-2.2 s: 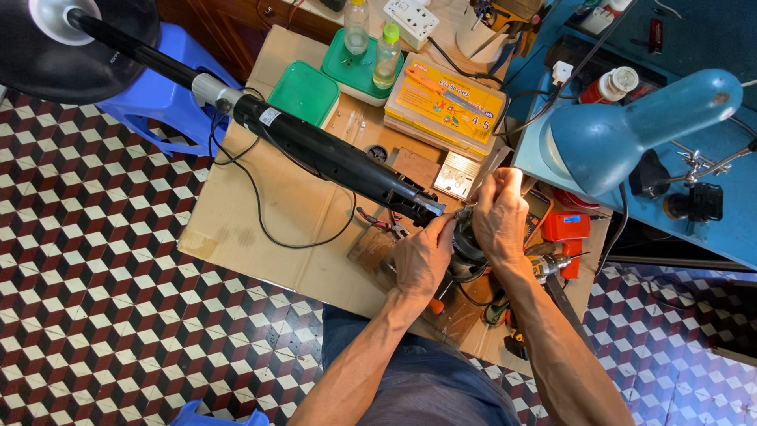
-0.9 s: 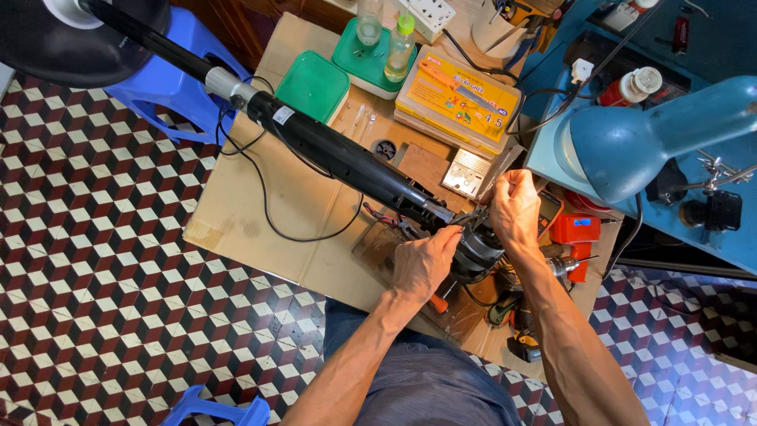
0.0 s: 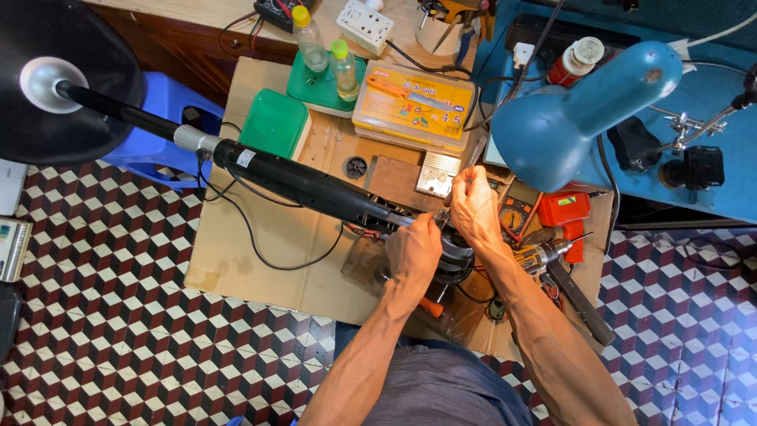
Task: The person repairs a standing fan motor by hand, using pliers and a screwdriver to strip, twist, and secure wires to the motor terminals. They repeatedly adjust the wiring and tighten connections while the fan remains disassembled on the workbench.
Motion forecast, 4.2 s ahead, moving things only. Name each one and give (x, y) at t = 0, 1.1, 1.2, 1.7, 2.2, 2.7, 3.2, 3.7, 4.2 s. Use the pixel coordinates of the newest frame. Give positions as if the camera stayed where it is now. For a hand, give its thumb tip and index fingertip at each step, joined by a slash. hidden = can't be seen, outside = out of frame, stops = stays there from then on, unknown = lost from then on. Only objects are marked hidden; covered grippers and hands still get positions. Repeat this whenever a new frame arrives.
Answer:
left hand: (434, 220)/(431, 215) (437, 223)/(437, 217) (437, 223)/(437, 217) (435, 226)/(432, 221) (432, 228)/(427, 228) (423, 244)/(416, 242) stops
right hand: (460, 175)/(461, 182) (464, 177)/(464, 181) (464, 177)/(465, 182) (463, 179)/(466, 183) (445, 189)/(449, 189) (433, 206)/(432, 201) (429, 218)/(434, 217) (433, 216)/(437, 214) (436, 220)/(436, 215)

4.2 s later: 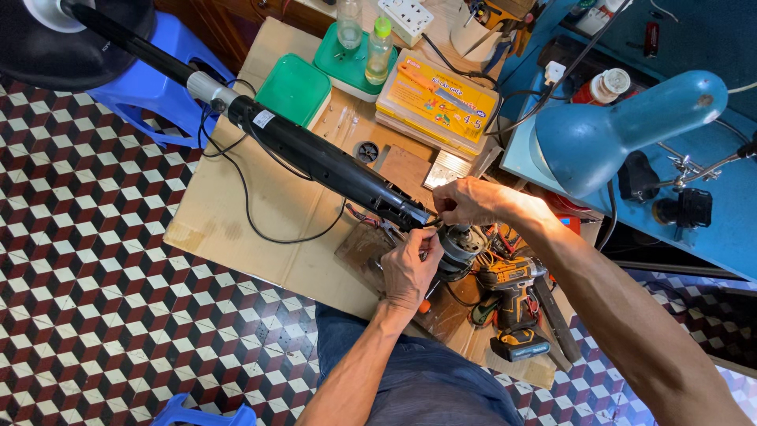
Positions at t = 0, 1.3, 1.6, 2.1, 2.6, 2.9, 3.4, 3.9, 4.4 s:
black and silver fan motor assembly: (459, 243) (460, 239) (457, 235) (458, 238) (453, 234) stops
left hand: (436, 238)/(430, 234) (437, 235)/(433, 229) (438, 233)/(435, 228) (436, 230)/(434, 223) (430, 229)/(430, 219) (431, 232)/(434, 216) (429, 231)/(429, 218) stops
right hand: (445, 218)/(446, 214) (453, 199)/(450, 202) (457, 207)/(465, 198) (455, 215)/(464, 203) (450, 213)/(459, 199) (445, 222)/(458, 200) (437, 242)/(455, 197) stops

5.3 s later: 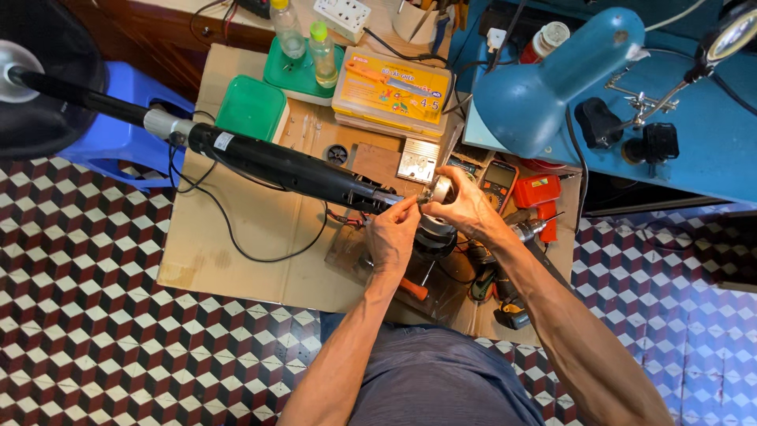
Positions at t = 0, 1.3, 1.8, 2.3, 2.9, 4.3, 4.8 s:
left hand: (415, 204)/(410, 196) (415, 207)/(413, 214) (414, 211)/(413, 216) (417, 210)/(411, 215) (418, 213)/(408, 221) (417, 215)/(416, 201) (417, 216)/(415, 200)
right hand: (426, 209)/(438, 170) (422, 224)/(440, 180) (421, 226)/(439, 180) (423, 227)/(443, 186) stops

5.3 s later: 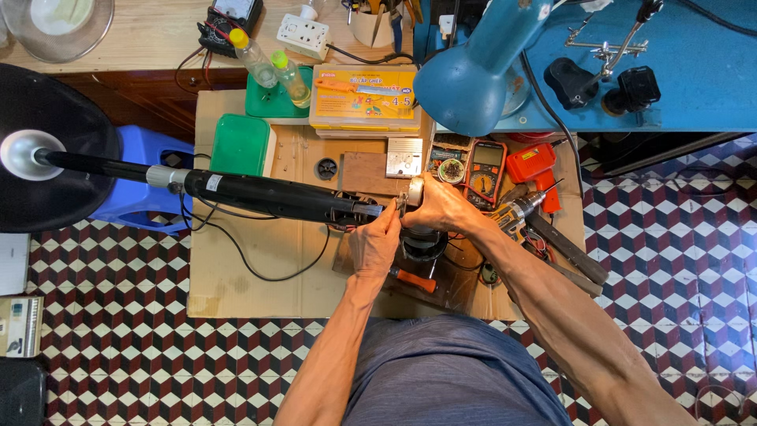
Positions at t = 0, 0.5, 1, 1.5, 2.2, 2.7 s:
right hand: (407, 222)/(415, 178) (406, 222)/(419, 183) (407, 224)/(419, 181) (407, 225)/(418, 182) (405, 225)/(420, 183) (393, 235)/(425, 201)

